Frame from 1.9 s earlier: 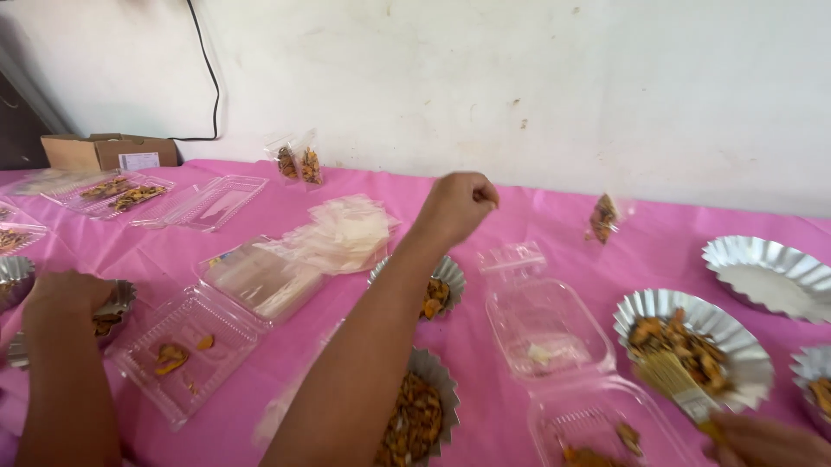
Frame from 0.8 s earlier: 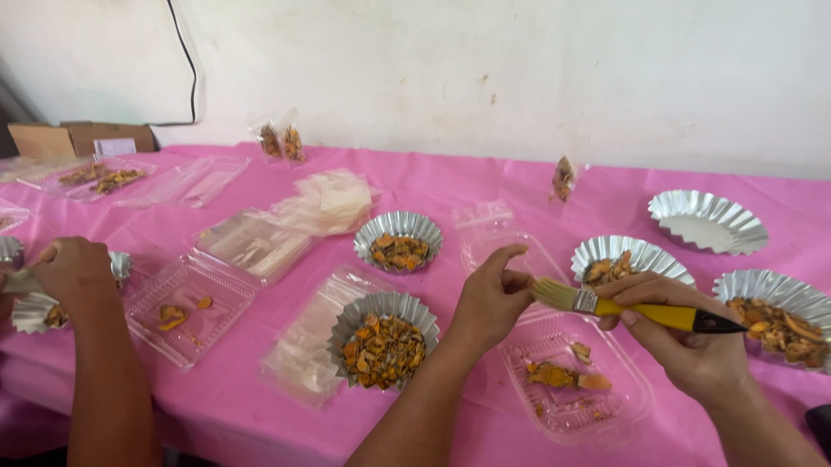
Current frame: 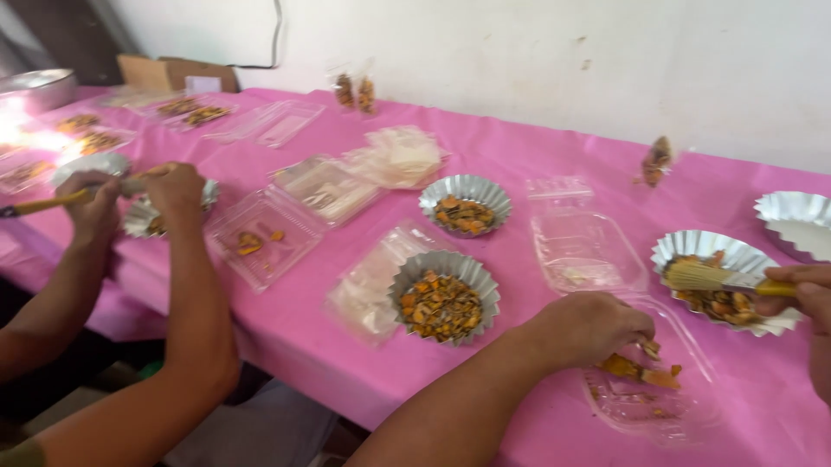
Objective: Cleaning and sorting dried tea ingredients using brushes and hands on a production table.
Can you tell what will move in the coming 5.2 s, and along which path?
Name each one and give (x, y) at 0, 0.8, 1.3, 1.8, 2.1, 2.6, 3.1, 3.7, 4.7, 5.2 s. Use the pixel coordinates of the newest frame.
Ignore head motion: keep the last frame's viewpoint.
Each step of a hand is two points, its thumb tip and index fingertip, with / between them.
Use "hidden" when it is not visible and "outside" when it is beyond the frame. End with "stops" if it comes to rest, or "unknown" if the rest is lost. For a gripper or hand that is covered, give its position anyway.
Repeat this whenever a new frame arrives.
yellow-handled paintbrush: (776, 287) (757, 282) (771, 290) (789, 300) (757, 300) (763, 300) (782, 287) (762, 284) (774, 284) (766, 285)
small brown dried turmeric piece: hidden hidden (475, 262) (631, 290) (628, 287) (641, 304) hidden hidden hidden hidden
left hand: (629, 344)/(642, 340) (429, 281)/(433, 293) (453, 263)/(459, 271) (617, 296)/(618, 300) (619, 297)/(619, 298) (629, 307)/(632, 305) (590, 330)/(610, 329) (435, 278)/(443, 287) (479, 254)/(493, 250) (480, 256)/(499, 242)
right hand: (804, 283)/(779, 275) (774, 272)/(749, 268) (770, 279)/(760, 275) (778, 308)/(772, 294) (750, 308)/(745, 298) (786, 294)/(776, 293) (806, 283)/(796, 278) (784, 276)/(770, 272) (791, 274)/(787, 278) (783, 278)/(782, 278)

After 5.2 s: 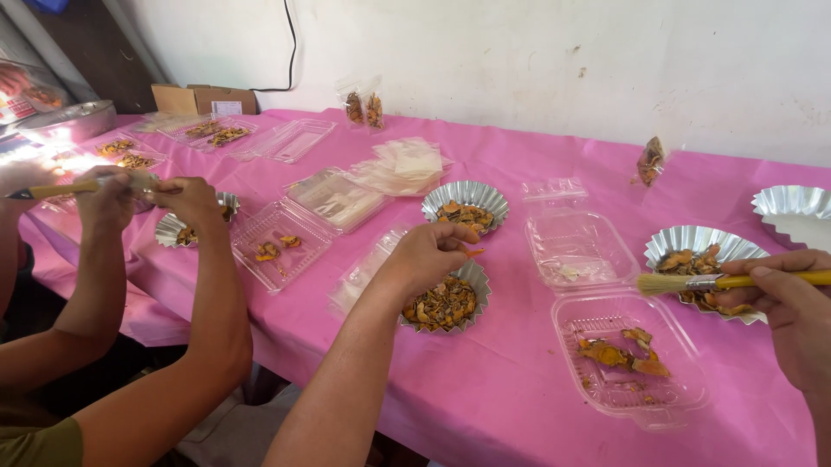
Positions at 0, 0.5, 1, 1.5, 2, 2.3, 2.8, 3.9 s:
yellow-handled paintbrush: (743, 280) (750, 281) (786, 276) (745, 299) (777, 276) (774, 272) (771, 270) (738, 270)
bright orange dried turmeric sliver: (474, 252) (607, 284) (609, 286) (611, 290) (519, 281) hidden hidden hidden
left hand: (460, 259)/(479, 245) (603, 294)/(600, 268) (589, 289)/(592, 245) (603, 291)/(618, 259) (620, 344)/(644, 331) (561, 291)/(565, 303) (496, 274)/(504, 284) (434, 297)/(444, 291)
right hand: (758, 273)/(757, 273) (745, 290)/(738, 274) (801, 281)/(787, 267) (755, 299)/(739, 284) (774, 264)/(768, 266) (784, 259)/(773, 264) (780, 260)/(774, 264) (751, 259)/(733, 258)

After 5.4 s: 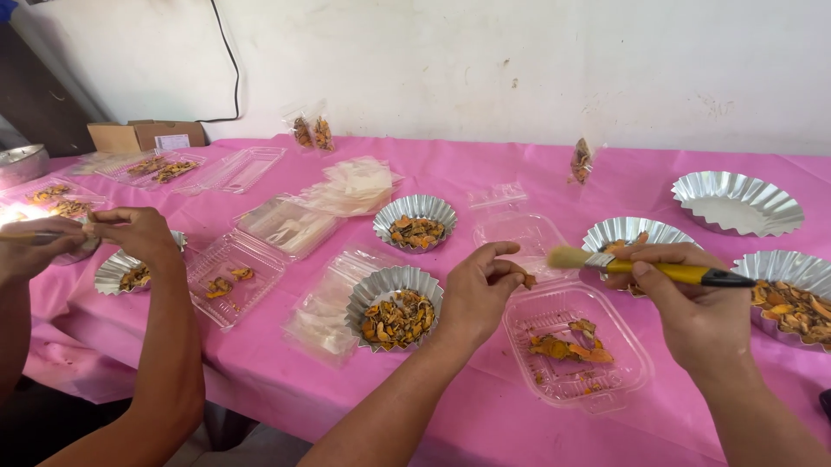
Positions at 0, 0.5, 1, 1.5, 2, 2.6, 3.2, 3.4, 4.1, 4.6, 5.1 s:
yellow-handled paintbrush: (639, 267) (660, 261) (679, 243) (673, 247) (666, 251) (663, 253) (660, 252) (652, 258) (640, 269) (627, 277) (642, 260)
broad dried turmeric slice: hidden hidden hidden hidden hidden hidden hidden (425, 272) (541, 273) stops
left hand: (520, 276)/(520, 250) (534, 281)/(534, 250) (518, 311)/(526, 319) (370, 328)/(379, 324) (368, 299)/(383, 298) (365, 296)/(387, 293) (385, 285)/(403, 277) (423, 278)/(434, 262) (537, 280)/(537, 252) (532, 273)/(530, 246) (534, 274)/(530, 242)
right hand: (631, 273)/(625, 264) (671, 257)/(670, 257) (707, 243)/(690, 232) unknown

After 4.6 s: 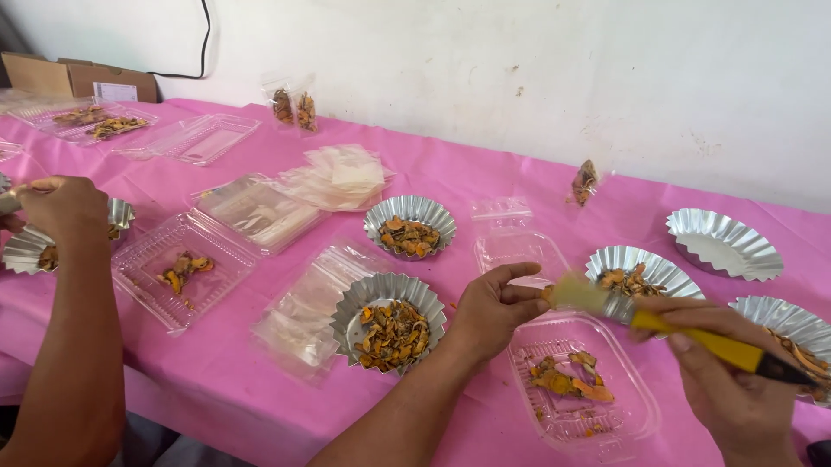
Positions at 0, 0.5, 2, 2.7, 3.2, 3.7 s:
yellow-handled paintbrush: (662, 323) (679, 306) (658, 325) (645, 341) (642, 358) (656, 352)
broad dried turmeric slice: (548, 297) (555, 299) (569, 313) (550, 302) (538, 294) (547, 292)
left hand: (548, 303)/(541, 270) (551, 305)/(542, 267) (570, 315)/(574, 314) (546, 295)/(550, 289) (540, 292)/(545, 285) (539, 286)/(545, 278)
right hand: (674, 346)/(657, 333) (676, 325)/(669, 314) (642, 342)/(633, 325) (645, 344)/(628, 325) (652, 364)/(625, 354) (662, 338)/(634, 330)

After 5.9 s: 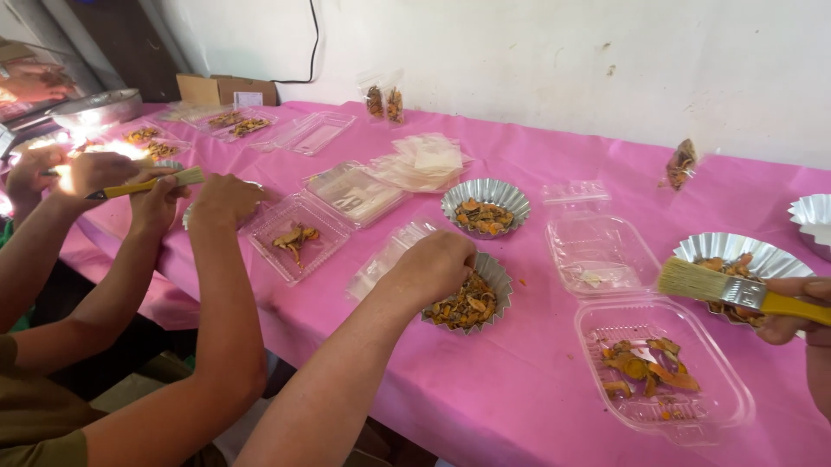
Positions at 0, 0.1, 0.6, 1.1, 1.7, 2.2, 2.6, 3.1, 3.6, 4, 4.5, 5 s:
yellow-handled paintbrush: (782, 304) (780, 303) (745, 331) (708, 349) (767, 307) (760, 326) (775, 304) (770, 296) (748, 298) (750, 298) (746, 306) (701, 334)
dried turmeric piece with thin stem: hidden hidden (592, 276) (614, 290) (613, 284) (618, 292) (622, 299) hidden hidden hidden hidden hidden
left hand: (450, 269)/(459, 279) (452, 264)/(455, 275) (591, 277)/(593, 283) (611, 276)/(624, 274) (607, 282)/(618, 271) (605, 290)/(615, 273) (615, 295)/(619, 283) (645, 327)/(650, 311) (450, 281)/(483, 280) (466, 290)/(472, 289) (468, 272)/(484, 274) (603, 292)/(622, 288)
right hand: (821, 318)/(807, 282) (827, 312)/(807, 283) (774, 330)/(737, 320) (707, 339)/(675, 338) (777, 310)/(755, 305) (784, 323)/(737, 312) (793, 297)/(761, 287) (809, 287)/(779, 286) (787, 285)/(753, 284) (789, 288)/(751, 284) (776, 291)/(751, 290) (706, 359)/(670, 348)

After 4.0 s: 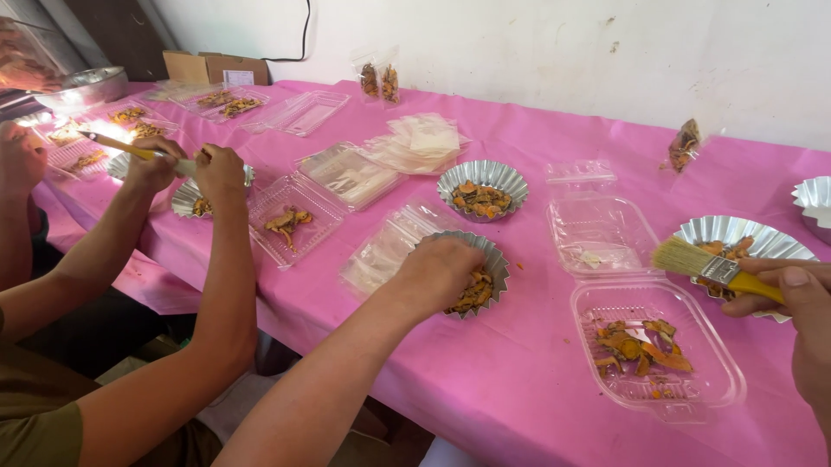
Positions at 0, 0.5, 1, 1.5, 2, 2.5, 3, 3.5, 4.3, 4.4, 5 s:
yellow-handled paintbrush: (750, 283) (747, 290) (702, 320) (720, 315) (719, 340) (780, 314) (774, 285) (747, 285) (749, 293) (748, 298) (769, 310)
tiny dried turmeric piece: hidden hidden hidden hidden hidden hidden hidden hidden hidden (508, 256) (619, 273)
left hand: (460, 275)/(466, 274) (462, 256)/(478, 258) (600, 276)/(620, 272) (608, 278)/(621, 275) (607, 278)/(618, 273) (609, 286)/(616, 276) (611, 335)/(631, 324) (451, 283)/(461, 288) (470, 253)/(481, 262) (499, 255)/(512, 261) (624, 275)/(629, 285)
right hand: (792, 272)/(752, 269) (780, 275)/(754, 274) (706, 346)/(669, 334) (733, 336)/(692, 337) (721, 337)/(688, 343) outside/(788, 300) (826, 274)/(784, 278) (793, 270)/(755, 273) (781, 275)/(745, 279) (771, 280)/(738, 282) (804, 307)/(753, 294)

